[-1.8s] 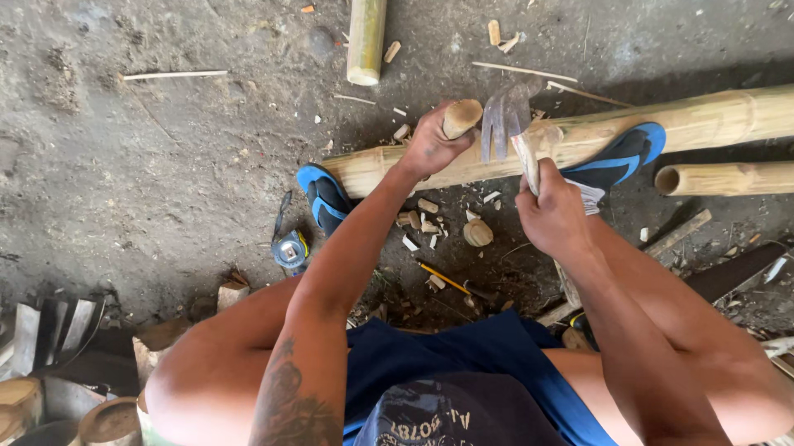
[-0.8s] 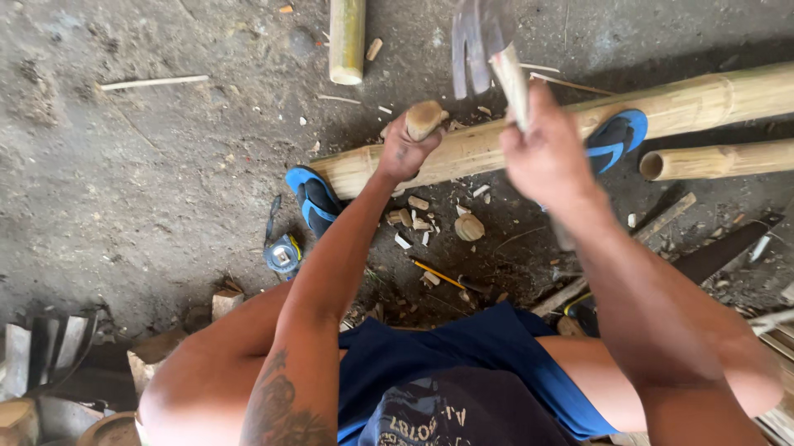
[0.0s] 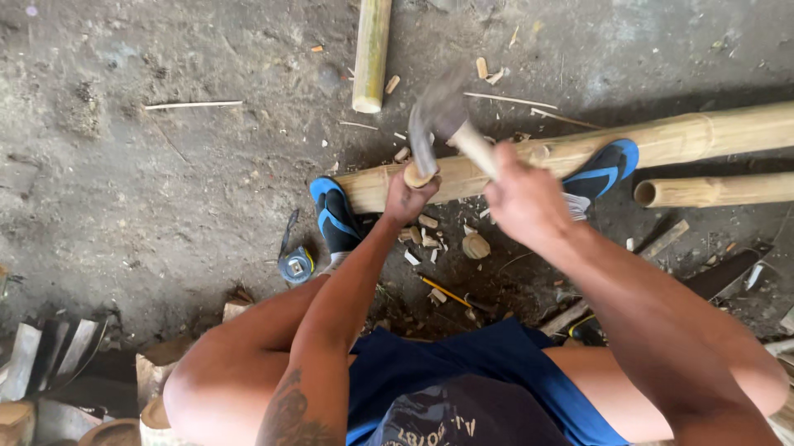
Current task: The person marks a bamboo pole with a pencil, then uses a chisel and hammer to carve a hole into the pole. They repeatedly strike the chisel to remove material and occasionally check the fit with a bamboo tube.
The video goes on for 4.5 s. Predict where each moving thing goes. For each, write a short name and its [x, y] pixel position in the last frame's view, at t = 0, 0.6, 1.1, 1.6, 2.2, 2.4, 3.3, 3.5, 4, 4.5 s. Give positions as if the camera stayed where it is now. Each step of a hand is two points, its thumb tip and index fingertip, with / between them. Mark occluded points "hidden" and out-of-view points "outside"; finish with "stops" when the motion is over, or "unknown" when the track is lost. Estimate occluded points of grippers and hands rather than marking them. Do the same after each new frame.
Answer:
claw hammer with wooden handle: [478, 151] [470, 171] [484, 156] [454, 134] [456, 181] [480, 151] [485, 191] [463, 209] [514, 217] [516, 230]
chisel with wooden handle: [416, 180] [390, 144] [409, 135] [410, 156] [412, 174] [426, 165] [425, 187] [419, 168] [446, 210] [447, 213]
left hand: [438, 177]/[435, 167] [406, 130]/[402, 125] [431, 121]/[410, 107] [432, 145]/[420, 129] [433, 161]/[423, 140] [442, 162]/[435, 141] [445, 198]/[440, 182] [439, 173]/[415, 149] [464, 235]/[479, 208] [451, 239]/[469, 206]
right hand: [497, 180]/[504, 165] [481, 197]/[487, 181] [483, 176]/[488, 169] [466, 154]/[467, 133] [463, 189]/[470, 167] [492, 178]/[497, 160] [483, 209]/[489, 191] [474, 229]/[482, 214] [500, 224]/[511, 220] [505, 238]/[515, 238]

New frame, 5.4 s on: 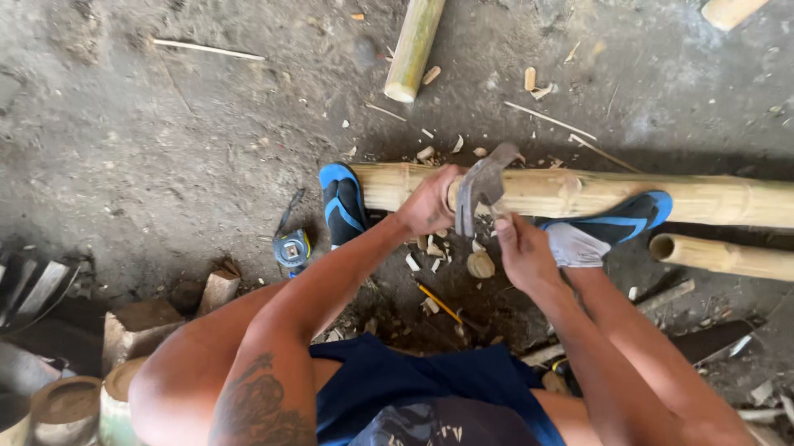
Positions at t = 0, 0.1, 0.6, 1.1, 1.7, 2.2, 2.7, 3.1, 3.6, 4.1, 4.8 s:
claw hammer with wooden handle: [499, 213] [524, 218] [514, 236] [513, 253] [569, 264] [554, 238] [519, 213] [549, 228] [515, 278] [483, 276] [490, 238]
chisel with wooden handle: [449, 195] [451, 190] [466, 229] [441, 226] [440, 188] [443, 177] [456, 200] [455, 96] [445, 240] [443, 214] [449, 221]
left hand: [473, 217]/[473, 181] [470, 214]/[469, 180] [475, 263]/[502, 232] [432, 253]/[465, 227] [446, 213]/[460, 180] [444, 201]/[455, 168] [462, 218]/[468, 180] [478, 139]/[470, 87] [437, 255]/[460, 250] [445, 245]/[469, 230] [448, 230]/[476, 207]
right hand: [502, 219]/[501, 226] [524, 228]/[515, 230] [515, 245]/[508, 243] [513, 260]/[515, 270] [485, 232]/[498, 216] [497, 214]/[494, 200] [519, 223]/[515, 227] [549, 238]/[543, 249] [510, 290]/[528, 290] [476, 291]/[497, 275] [487, 256]/[502, 251]

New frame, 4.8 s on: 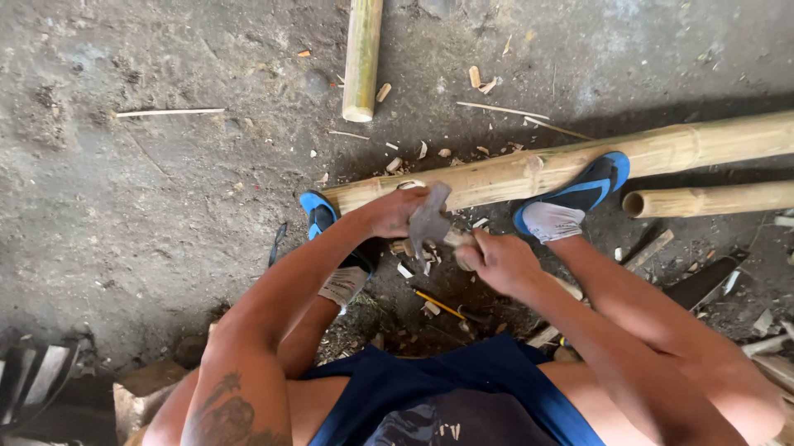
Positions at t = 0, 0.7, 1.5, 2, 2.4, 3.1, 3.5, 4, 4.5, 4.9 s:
claw hammer with wooden handle: [459, 238] [501, 226] [458, 225] [476, 200] [453, 200] [513, 192] [451, 155] [441, 153] [564, 34] [459, 120]
chisel with wooden handle: [422, 229] [429, 234] hidden hidden hidden [414, 143] [407, 145] [407, 157] [430, 135] [425, 140]
left hand: [423, 238]/[445, 211] [431, 252]/[443, 238] [427, 210]/[440, 185] [426, 203]/[433, 165] [427, 200]/[439, 172] [442, 144]/[429, 126] [437, 155]/[431, 127] [427, 158]/[423, 127] [453, 130]/[442, 106] [453, 132]/[442, 108]
right hand: [459, 255]/[473, 248] [498, 240]/[507, 240] [454, 243]/[478, 236] [466, 213]/[481, 206] [457, 218]/[469, 211] [507, 201]/[510, 210] [457, 169]/[473, 163] [438, 156]/[453, 155] [563, 48]/[558, 57] [461, 120]/[478, 133]

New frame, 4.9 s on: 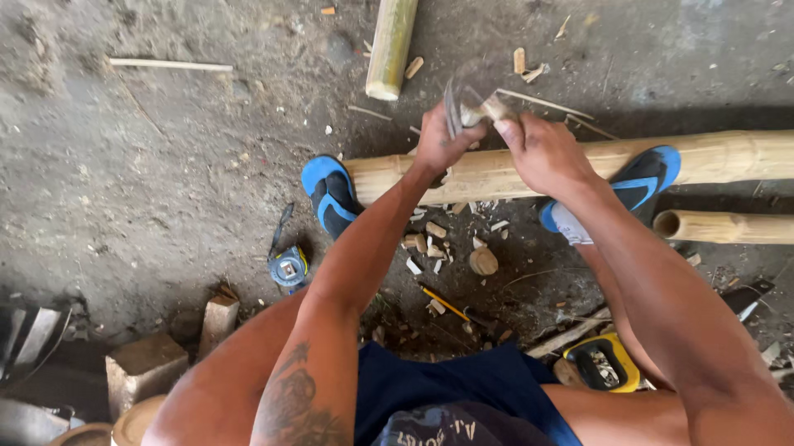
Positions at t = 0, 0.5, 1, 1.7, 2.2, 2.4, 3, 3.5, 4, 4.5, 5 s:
claw hammer with wooden handle: [500, 113] [493, 143] [551, 164] [514, 152] [473, 119] [464, 126] [548, 68] [510, 135] [536, 155] [470, 146] [473, 120]
chisel with wooden handle: [457, 130] [457, 144] [422, 62] [418, 139] [424, 137] [427, 137] [440, 128] [450, 179] [428, 133] [429, 147] [441, 137]
left hand: [489, 124]/[479, 97] [476, 156]/[474, 126] [447, 87]/[427, 57] [436, 135]/[429, 118] [440, 138]/[435, 119] [442, 139]/[438, 119] [460, 137]/[460, 111] [471, 187]/[467, 174] [452, 127]/[438, 112] [456, 137]/[442, 114] [464, 130]/[452, 106]
right hand: [504, 114]/[518, 129] [497, 148]/[505, 153] [558, 178]/[545, 200] [517, 171]/[519, 176] [468, 129]/[483, 134] [468, 131]/[485, 138] [543, 109]/[529, 103] [515, 155]/[518, 163] [537, 166]/[536, 188] [471, 157]/[496, 154] [476, 125]/[497, 130]

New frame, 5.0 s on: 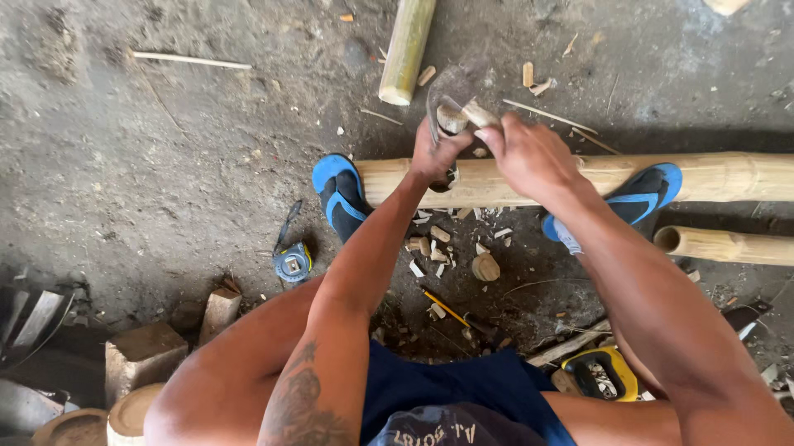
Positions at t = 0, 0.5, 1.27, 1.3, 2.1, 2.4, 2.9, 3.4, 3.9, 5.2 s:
claw hammer with wooden handle: [481, 118] [492, 129] [535, 145] [534, 146] [468, 136] [522, 145] [525, 149] [484, 129] [481, 133] [531, 177]
chisel with wooden handle: [447, 134] [449, 160] [403, 129] [404, 129] [452, 183] [420, 119] [443, 138] [440, 136] [443, 150] [446, 93]
left hand: [470, 128]/[459, 104] [464, 168]/[462, 146] [427, 122]/[419, 115] [430, 123]/[420, 116] [461, 159]/[466, 153] [442, 133]/[436, 114] [455, 150]/[459, 124] [455, 139]/[461, 112] [453, 169]/[460, 153] [461, 106]/[460, 71]
right hand: [484, 123]/[504, 129] [496, 145]/[506, 156] [535, 155]/[535, 159] [532, 157]/[533, 160] [475, 147]/[493, 155] [521, 161]/[528, 169] [523, 164]/[529, 166] [488, 137]/[502, 135] [484, 138]/[497, 148] [517, 169]/[520, 176]

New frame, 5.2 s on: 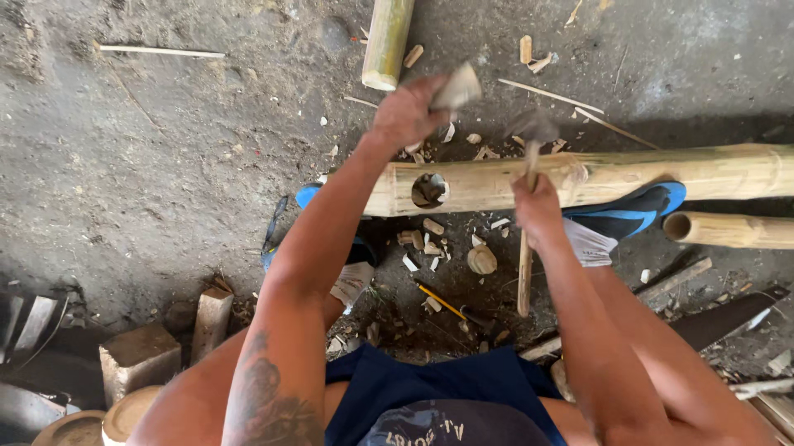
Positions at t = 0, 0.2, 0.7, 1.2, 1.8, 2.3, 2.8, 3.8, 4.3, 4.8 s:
claw hammer with wooden handle: [530, 186] [507, 191] [502, 156] [534, 238] [605, 393] outside hidden outside [548, 304] [560, 294]
chisel with wooden handle: [437, 102] [413, 129] [457, 148] [457, 148] [457, 148] [457, 148] hidden hidden hidden hidden
greenish bamboo tube: [388, 37] [388, 37] outside [478, 17] [462, 197] [510, 216] [509, 267] [542, 303] [511, 280] [532, 257]
left hand: [453, 114]/[451, 78] [440, 135]/[451, 101] [405, 81]/[363, 40] [470, 181]/[428, 112] [482, 174]/[412, 95] [508, 200]/[446, 114] [501, 245]/[446, 163] [550, 220]/[482, 108] [495, 262]/[455, 153] [497, 249]/[464, 133]
right hand: [515, 178]/[519, 184] [491, 190]/[499, 200] [483, 180]/[491, 191] [495, 198]/[496, 206] [527, 233]/[531, 244] [548, 232]/[550, 241] outside [674, 234]/[684, 224] [499, 246]/[514, 237] [450, 312]/[459, 304]

